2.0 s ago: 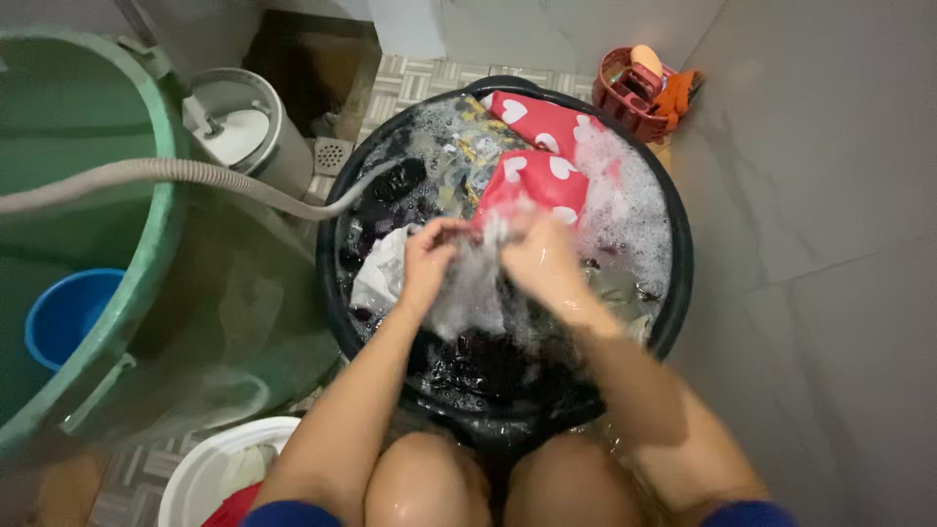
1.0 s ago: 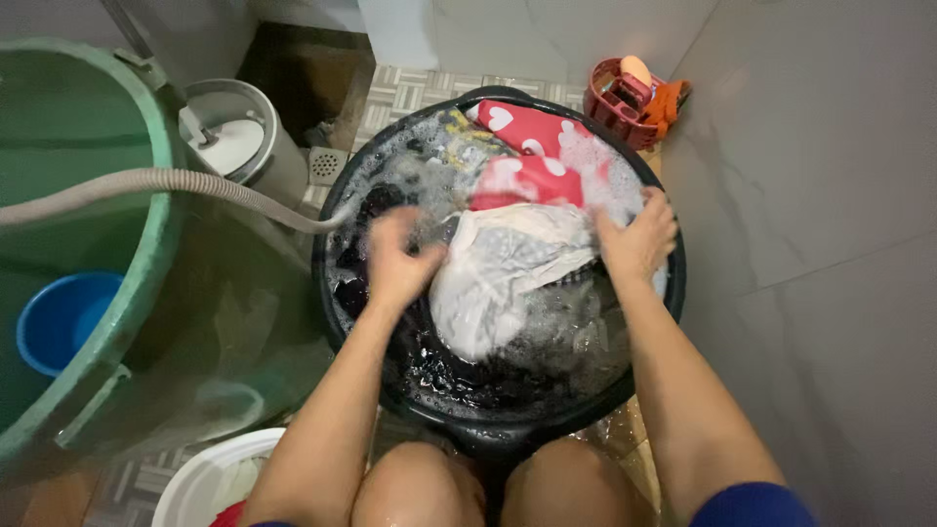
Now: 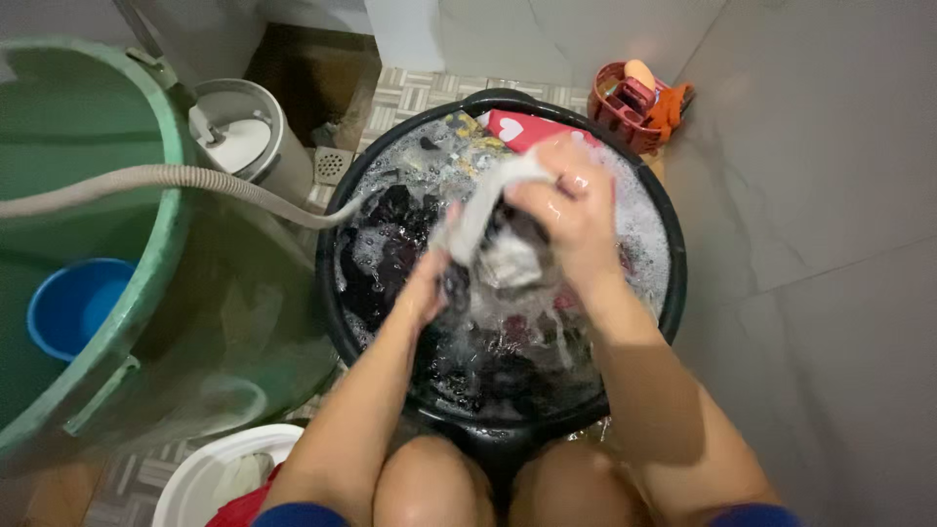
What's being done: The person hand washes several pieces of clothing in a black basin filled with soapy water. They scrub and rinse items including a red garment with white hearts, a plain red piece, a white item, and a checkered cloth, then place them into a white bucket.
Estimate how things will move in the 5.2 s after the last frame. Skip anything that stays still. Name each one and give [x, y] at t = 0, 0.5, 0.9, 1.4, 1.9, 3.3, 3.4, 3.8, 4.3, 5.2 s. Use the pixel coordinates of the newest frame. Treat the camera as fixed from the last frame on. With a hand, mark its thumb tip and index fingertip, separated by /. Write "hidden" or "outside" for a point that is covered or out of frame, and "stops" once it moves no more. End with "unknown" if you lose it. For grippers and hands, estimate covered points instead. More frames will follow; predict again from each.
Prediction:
white garment with checkered lining: [501, 234] [516, 293] [490, 275] [505, 300] [487, 244] [506, 294] [493, 286] [483, 223] [500, 236] [472, 266]
left hand: [452, 235]/[459, 207] [503, 233]/[520, 243] [478, 312]/[465, 247] [467, 331]/[458, 309] [432, 242]/[470, 239] [476, 256]/[481, 249] [457, 245]/[473, 241] [398, 243]/[456, 195] [451, 212]/[461, 209] [441, 284]/[412, 271]
right hand: [518, 200]/[521, 187] [520, 202]/[535, 210] [514, 249]/[547, 219] [521, 302]/[544, 277] [408, 288]/[436, 274] [515, 300]/[515, 288] [502, 259]/[500, 246] [415, 284]/[460, 251] [542, 185]/[561, 173] [535, 242]/[530, 242]

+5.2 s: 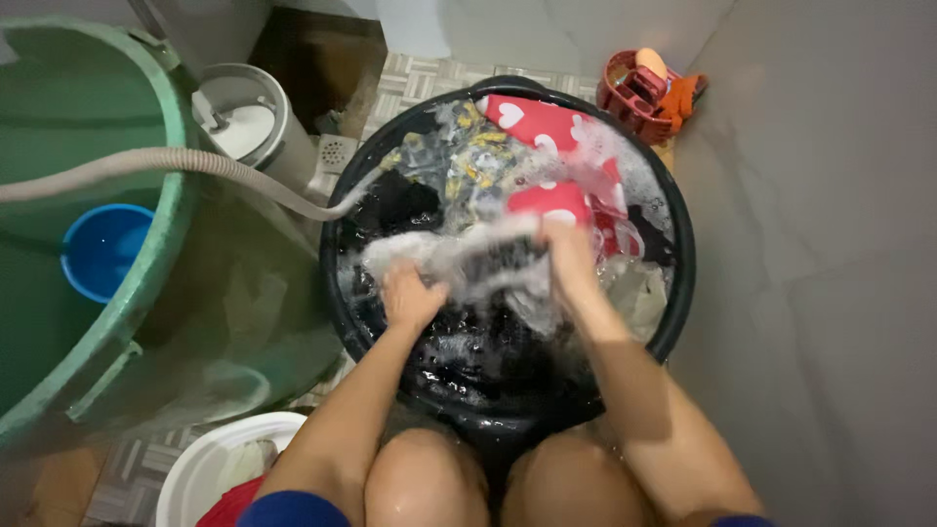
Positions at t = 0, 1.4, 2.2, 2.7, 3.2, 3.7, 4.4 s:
white garment with checkered lining: [476, 263] [506, 284] [539, 212] [526, 238] [485, 289] [501, 278] [519, 218]
left hand: [444, 281]/[416, 268] [477, 314]/[454, 283] [451, 236]/[435, 243] [400, 174]/[409, 159] [461, 333]/[460, 303] [415, 245]/[443, 223] [447, 228]/[437, 130]
right hand: [539, 240]/[534, 239] [537, 297]/[542, 280] [621, 174]/[640, 136] [662, 200]/[649, 163] [524, 325]/[505, 290] [595, 209]/[589, 214] [621, 170]/[663, 108]

